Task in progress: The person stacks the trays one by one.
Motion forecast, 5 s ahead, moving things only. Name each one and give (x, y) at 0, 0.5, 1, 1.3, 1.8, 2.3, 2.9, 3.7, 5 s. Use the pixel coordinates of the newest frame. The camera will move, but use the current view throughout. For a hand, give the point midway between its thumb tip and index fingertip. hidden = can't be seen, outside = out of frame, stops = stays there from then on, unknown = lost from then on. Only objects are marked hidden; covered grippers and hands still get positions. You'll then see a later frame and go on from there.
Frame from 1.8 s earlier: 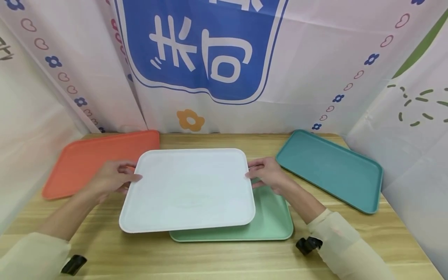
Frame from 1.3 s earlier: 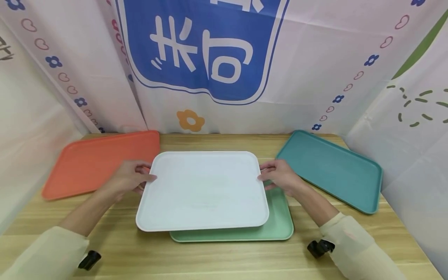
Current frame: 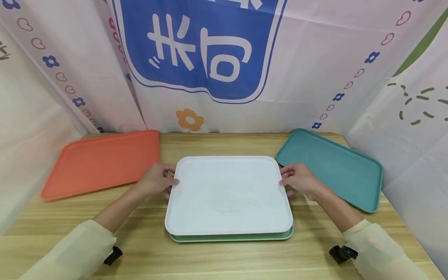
left hand: (174, 178) (176, 181) (175, 182) (176, 182) (176, 183) (176, 184) (175, 184) (175, 184) (161, 168)

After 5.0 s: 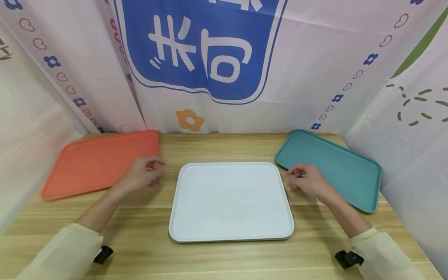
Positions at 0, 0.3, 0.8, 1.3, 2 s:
left hand: (161, 168) (144, 162) (128, 160) (115, 163) (85, 167)
right hand: (280, 177) (276, 172) (260, 170) (235, 173) (204, 173)

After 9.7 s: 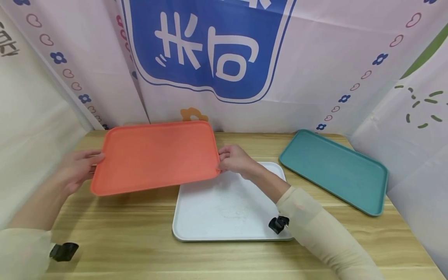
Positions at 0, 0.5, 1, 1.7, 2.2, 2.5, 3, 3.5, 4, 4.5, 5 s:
orange plastic tray: (159, 156) (169, 158) (180, 158) (190, 159) (195, 161) (200, 161) (206, 162) (211, 164) (214, 165) (220, 170) (226, 175)
left hand: (98, 153) (111, 153) (122, 153) (134, 154) (141, 153) (145, 153) (149, 153) (155, 154) (158, 156) (164, 162) (168, 164)
right hand: (210, 162) (219, 157) (226, 155) (236, 151) (243, 152) (246, 154) (251, 156) (257, 158) (260, 159) (265, 163) (268, 166)

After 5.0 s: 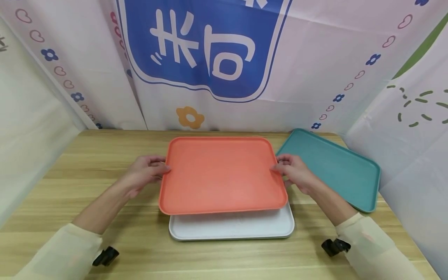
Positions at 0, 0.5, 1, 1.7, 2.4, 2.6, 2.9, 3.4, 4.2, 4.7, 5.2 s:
orange plastic tray: (223, 174) (225, 178) (227, 181) (229, 186) (230, 190) (229, 191) (229, 192) (230, 192) stops
left hand: (164, 164) (168, 168) (170, 171) (172, 174) (174, 178) (174, 179) stops
right hand: (265, 165) (267, 167) (269, 170) (272, 174) (273, 178) (273, 180) (273, 182) (274, 182) stops

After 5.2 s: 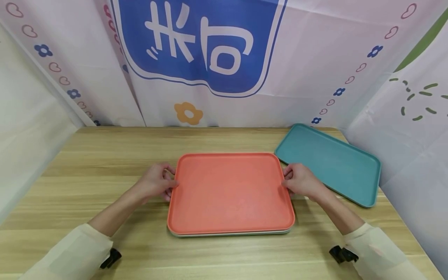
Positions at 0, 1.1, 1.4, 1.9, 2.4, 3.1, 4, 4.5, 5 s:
right hand: (275, 181) (276, 181) (276, 180) (276, 180) (275, 181) (276, 181) (289, 174) (299, 165) (314, 160)

